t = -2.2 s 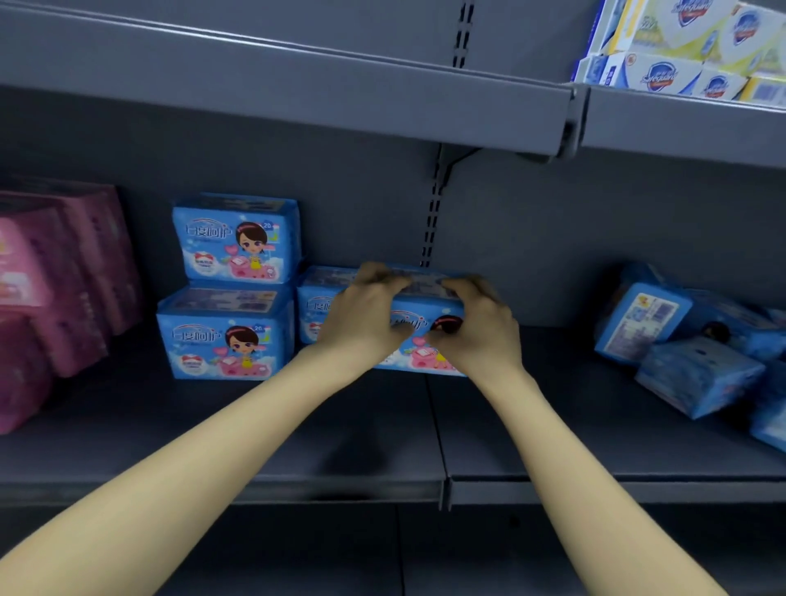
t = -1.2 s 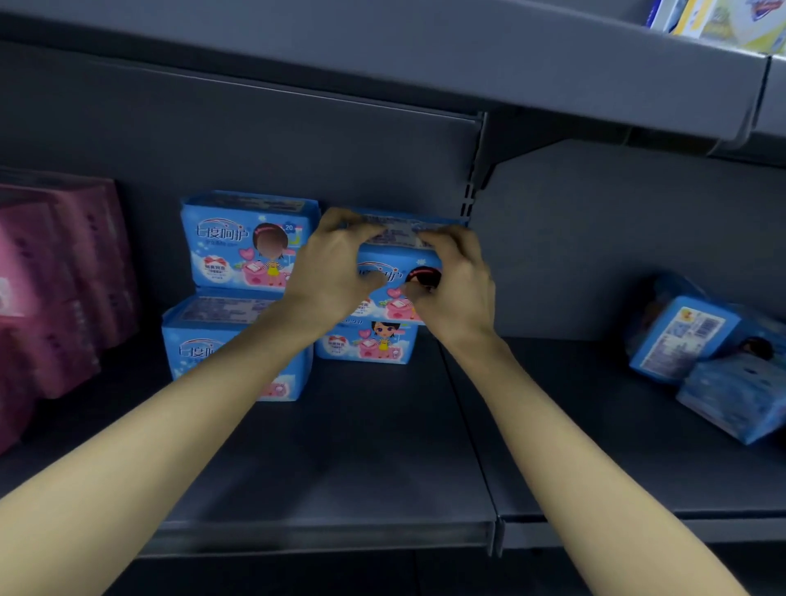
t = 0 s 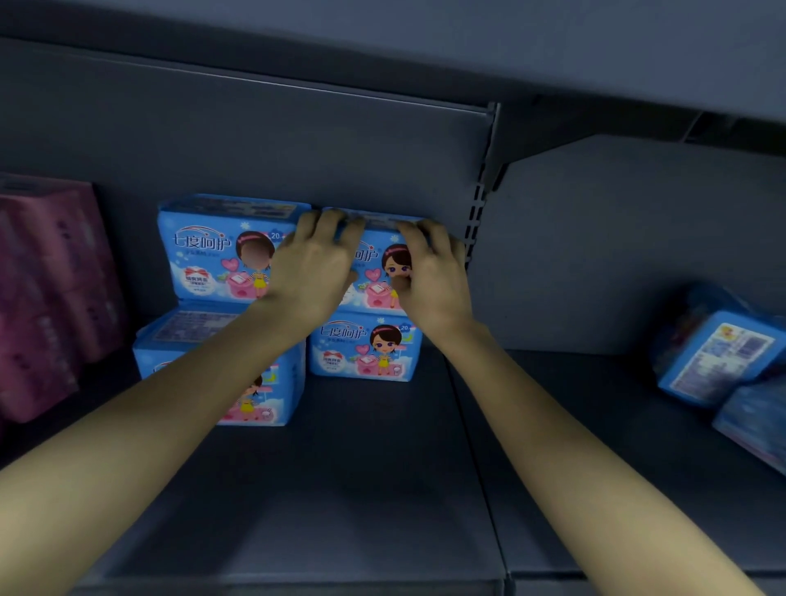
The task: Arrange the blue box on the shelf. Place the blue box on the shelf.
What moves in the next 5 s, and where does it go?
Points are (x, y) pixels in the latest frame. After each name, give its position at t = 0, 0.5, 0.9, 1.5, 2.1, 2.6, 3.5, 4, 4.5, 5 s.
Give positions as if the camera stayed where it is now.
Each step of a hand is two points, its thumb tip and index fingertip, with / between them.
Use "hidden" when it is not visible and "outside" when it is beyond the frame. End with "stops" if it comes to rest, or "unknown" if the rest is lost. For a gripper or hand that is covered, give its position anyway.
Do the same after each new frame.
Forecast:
blue pack with cartoon girl: (716, 350) (716, 350) (716, 350) (716, 350) (716, 350) (716, 350) (717, 331) (651, 345) (615, 356) (598, 387)
left hand: (340, 289)/(343, 231) (332, 301)/(342, 241) (336, 300)/(355, 264) (409, 425)/(424, 386) (578, 419)/(580, 382) (633, 398)/(635, 362) (644, 407)/(644, 368) (639, 421)/(647, 345) (617, 401)/(616, 316) (605, 395)/(570, 324)
right hand: (402, 272)/(401, 219) (404, 271)/(402, 215) (410, 283)/(415, 225) (485, 392)/(482, 358) (625, 419)/(619, 382) (678, 379)/(676, 341) (690, 334)/(729, 307) (667, 317)/(696, 309) (653, 326)/(640, 334) (660, 356)/(633, 341)

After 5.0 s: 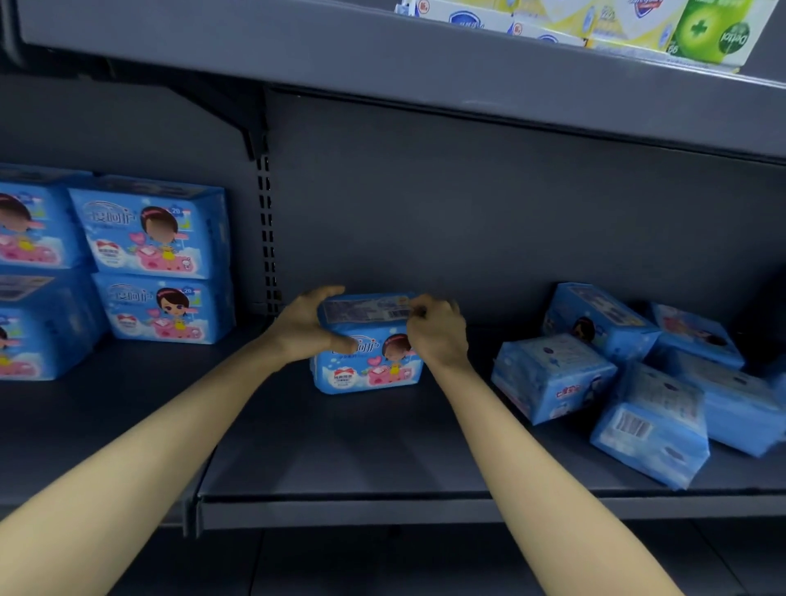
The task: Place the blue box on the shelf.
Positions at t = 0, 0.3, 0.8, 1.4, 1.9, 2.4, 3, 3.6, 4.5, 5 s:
blue pack with cartoon girl: (366, 343) (366, 342) (367, 341) (366, 338) (344, 342) (248, 380) (177, 396) (192, 386) (26, 453) (52, 424)
left hand: (356, 347)/(347, 286) (357, 335)/(326, 288) (355, 341)/(346, 298) (358, 339)/(345, 296) (334, 346)/(324, 308) (225, 375)/(233, 326) (146, 399)/(157, 344) (174, 395)/(174, 336) outside/(2, 380) (10, 436)/(28, 366)
right hand: (417, 312)/(406, 301) (382, 316)/(395, 300) (368, 349)/(389, 309) (365, 348)/(386, 304) (339, 351)/(360, 306) (249, 378)/(265, 334) (176, 412)/(209, 349) (173, 402)/(209, 340) (2, 472)/(63, 383) (27, 441)/(76, 365)

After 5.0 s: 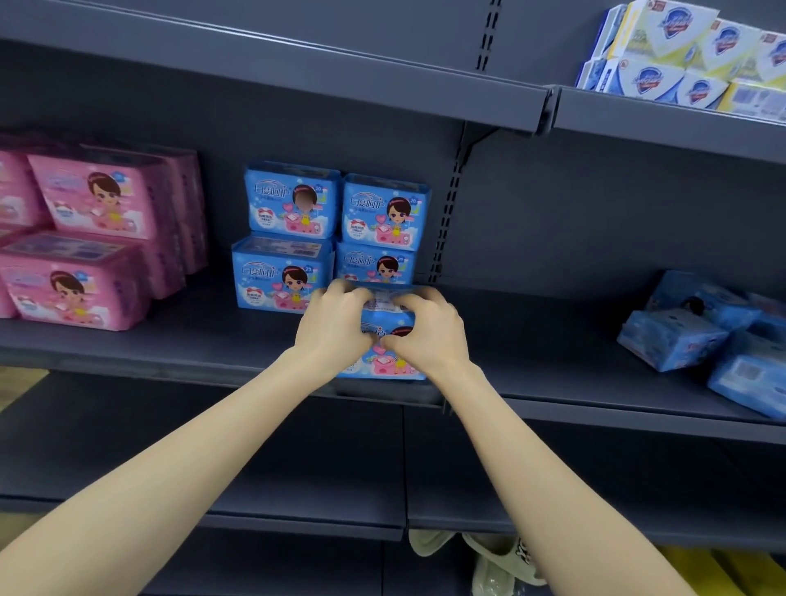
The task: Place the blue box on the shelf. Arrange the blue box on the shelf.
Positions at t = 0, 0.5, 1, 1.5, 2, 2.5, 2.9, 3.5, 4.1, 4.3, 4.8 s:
blue pack with cartoon girl: (386, 332) (388, 311) (384, 312) (389, 306) (390, 303) (390, 302) (397, 301) (374, 299) (374, 299) (374, 299) hidden
left hand: (373, 335)/(368, 296) (391, 304)/(381, 269) (376, 299)/(369, 268) (366, 290)/(363, 260) (366, 286)/(364, 256) (365, 287)/(364, 256) (373, 285)/(380, 257) (462, 334)/(471, 311) (589, 372)/(592, 356) (625, 380)/(626, 365) (716, 406)/(715, 391)
right hand: (379, 339)/(390, 298) (391, 307)/(404, 270) (375, 303)/(389, 271) (374, 296)/(386, 265) (374, 293)/(386, 264) (373, 290)/(386, 259) (387, 291)/(405, 257) (480, 342)/(501, 308) (615, 391)/(638, 361) (657, 403)/(680, 372) (751, 440)/(778, 411)

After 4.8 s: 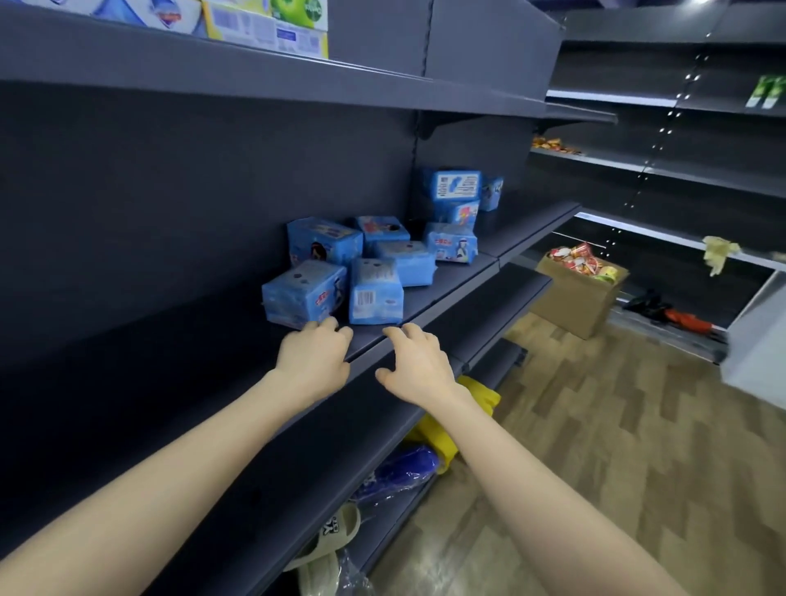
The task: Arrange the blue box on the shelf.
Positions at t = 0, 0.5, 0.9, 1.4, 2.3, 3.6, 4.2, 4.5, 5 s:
blue pack with cartoon girl: (324, 242) (324, 242) (324, 242) (324, 242) (314, 241) (313, 247) (313, 245) (308, 215) (287, 230)
left hand: (345, 353)/(343, 336) (369, 302)/(367, 291) (366, 259)/(358, 250) (335, 240)/(326, 224) (306, 248)/(307, 236) (325, 246)/(298, 219) (327, 252)/(293, 222) (323, 234)/(273, 187) (315, 237)/(264, 220)
right hand: (377, 367)/(386, 327) (390, 318)/(396, 285) (377, 271)/(383, 248) (349, 252)/(352, 227) (317, 253)/(337, 230) (336, 253)/(331, 225) (337, 246)/(337, 222) (342, 212)/(350, 189) (332, 206)/(326, 181)

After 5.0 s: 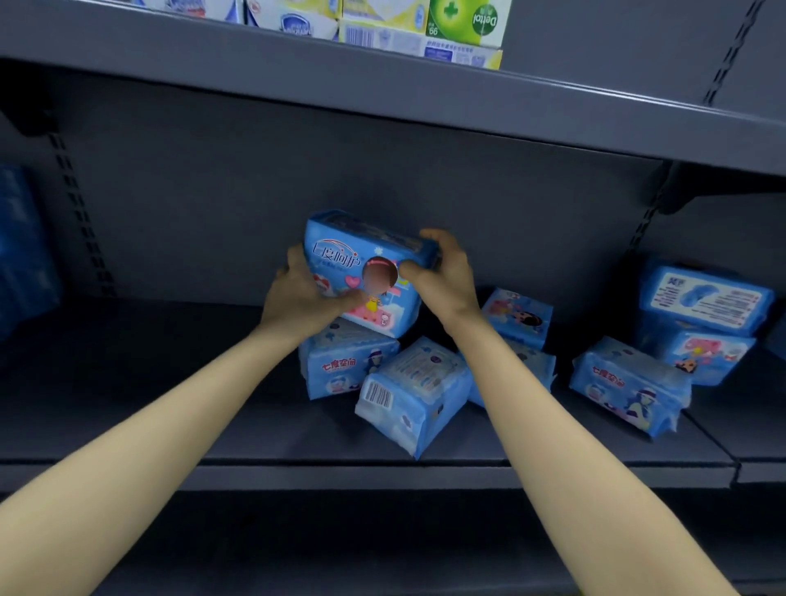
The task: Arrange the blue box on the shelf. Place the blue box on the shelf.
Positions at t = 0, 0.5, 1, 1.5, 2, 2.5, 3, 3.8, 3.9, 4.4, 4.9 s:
blue pack with cartoon girl: (366, 273) (361, 293) (352, 292) (199, 289) outside outside outside outside outside outside outside
left hand: (363, 291)/(319, 252) (371, 290)/(321, 208) (355, 299)/(334, 245) (199, 297)/(163, 235) outside outside outside unknown
right hand: (400, 261)/(417, 229) (366, 283)/(385, 252) (359, 282)/(373, 246) (205, 285)/(217, 236) outside outside outside outside outside outside outside

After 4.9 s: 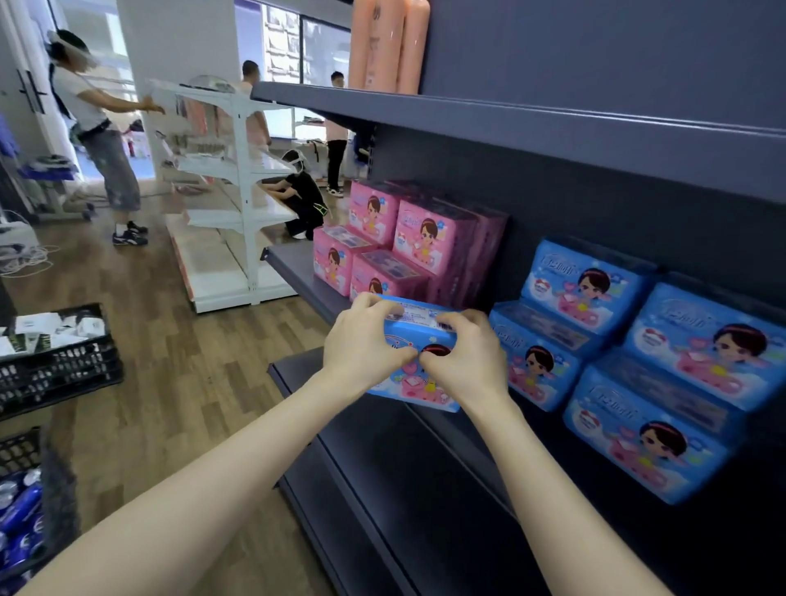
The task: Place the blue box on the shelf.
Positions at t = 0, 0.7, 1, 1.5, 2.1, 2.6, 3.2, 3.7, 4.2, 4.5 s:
blue pack with cartoon girl: (415, 353) (478, 365) (504, 379) (534, 325) (549, 295) stops
left hand: (417, 344)/(401, 305) (480, 353)/(482, 315) (505, 366)/(514, 329) (528, 310)/(544, 277) (537, 287)/(550, 257) (527, 306)/(547, 265) (535, 297)/(554, 253) (531, 298)/(550, 255) (531, 296)/(549, 255) (534, 291)/(551, 249)
right hand: (425, 350)/(434, 316) (489, 359)/(514, 335) (511, 370)/(546, 350) (548, 321)/(578, 294) (564, 291)/(584, 268) (565, 311)/(592, 267) (569, 306)/(595, 263) stops

